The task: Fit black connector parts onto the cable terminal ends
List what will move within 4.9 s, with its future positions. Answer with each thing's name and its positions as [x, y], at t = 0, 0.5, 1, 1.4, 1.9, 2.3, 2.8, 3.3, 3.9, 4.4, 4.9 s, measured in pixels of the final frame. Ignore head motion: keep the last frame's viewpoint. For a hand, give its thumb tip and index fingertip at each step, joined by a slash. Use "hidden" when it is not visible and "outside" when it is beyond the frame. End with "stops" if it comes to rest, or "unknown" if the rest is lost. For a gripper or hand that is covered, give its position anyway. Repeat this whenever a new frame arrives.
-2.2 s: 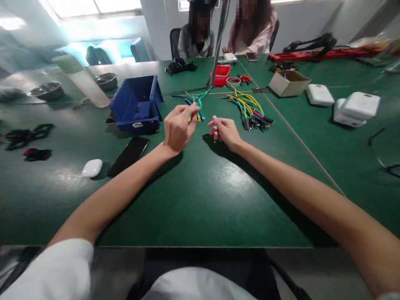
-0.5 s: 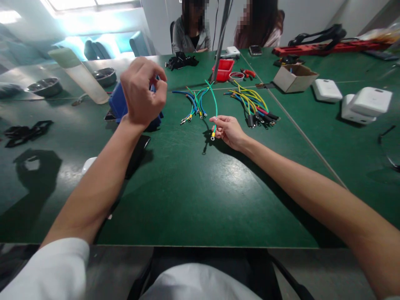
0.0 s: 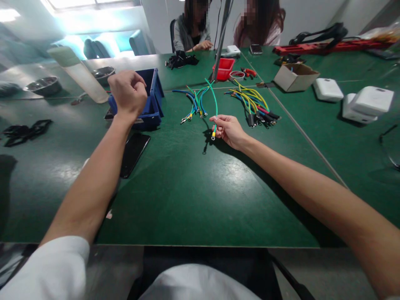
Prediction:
black connector sleeve: hidden hidden hidden hidden [145, 100] [144, 98] [146, 101] [146, 102] [147, 105] [179, 134] [186, 140]
left hand: [141, 86]/[144, 87] [149, 103]/[148, 100] [157, 115]/[149, 114] [154, 113]/[151, 112] [150, 101]/[149, 104] [142, 101]/[144, 96] [151, 105]/[151, 104] [151, 104]/[149, 99] [154, 106]/[150, 102] [182, 135]/[179, 135] [193, 144]/[189, 140]

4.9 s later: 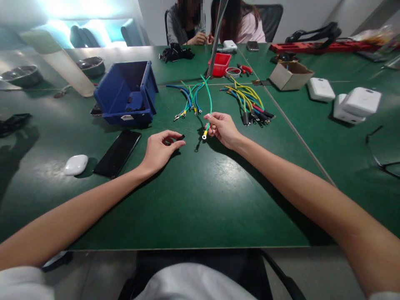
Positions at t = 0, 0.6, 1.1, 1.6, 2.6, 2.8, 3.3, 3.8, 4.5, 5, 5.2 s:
green cable with ring terminal: [211, 101] [212, 99] [217, 100] [216, 101] [216, 99] [218, 99] stops
left hand: [186, 142]/[183, 138] [186, 146]/[185, 143] stops
right hand: [205, 113]/[207, 119] [204, 112]/[209, 120] [207, 111]/[211, 121] [206, 113]/[210, 120] [202, 115]/[207, 120] [203, 115]/[207, 122] [201, 117]/[206, 122] [200, 119]/[206, 122] stops

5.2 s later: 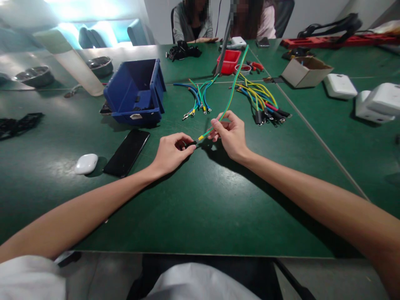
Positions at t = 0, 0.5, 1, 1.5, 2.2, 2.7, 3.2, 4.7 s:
right hand: [211, 120]/[217, 122] [211, 120]/[217, 122] [211, 121]/[216, 122] [211, 121]/[215, 123] [209, 122]/[214, 124] [209, 122]/[214, 124] [208, 124]/[213, 124] [206, 127]/[211, 126]

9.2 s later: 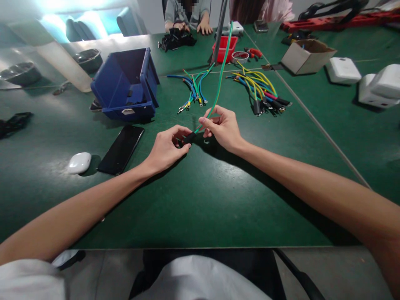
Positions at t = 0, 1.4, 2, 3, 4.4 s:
green cable with ring terminal: [220, 80] [218, 80] [223, 78] [222, 78] [231, 81]
black connector sleeve: [189, 137] [191, 137] [192, 137] [194, 137] [198, 139]
left hand: [191, 145]/[192, 136] [193, 145]/[194, 136] [193, 148]/[196, 133] [192, 147]/[197, 133] [203, 153]/[205, 136]

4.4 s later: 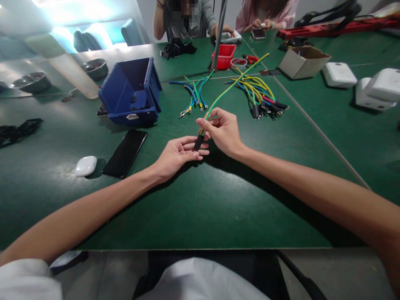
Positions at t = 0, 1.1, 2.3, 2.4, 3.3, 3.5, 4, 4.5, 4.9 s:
green cable with ring terminal: [229, 88] [227, 96] [205, 90] [206, 89] [207, 85] [207, 85] [205, 89] [200, 95] [194, 92]
left hand: [204, 156]/[205, 140] [201, 156]/[206, 143] [200, 146]/[202, 141] [200, 147]/[203, 141] [202, 148]/[203, 143] [202, 149]/[203, 143] [204, 150]/[202, 144] [203, 150]/[199, 145] [199, 148]/[194, 143]
right hand: [198, 120]/[207, 124] [200, 122]/[206, 127] [199, 123]/[199, 123] [199, 123]/[199, 123] [200, 124]/[200, 125] [200, 123]/[200, 125] [198, 124]/[200, 126] [197, 125]/[196, 125] [192, 134]/[193, 128]

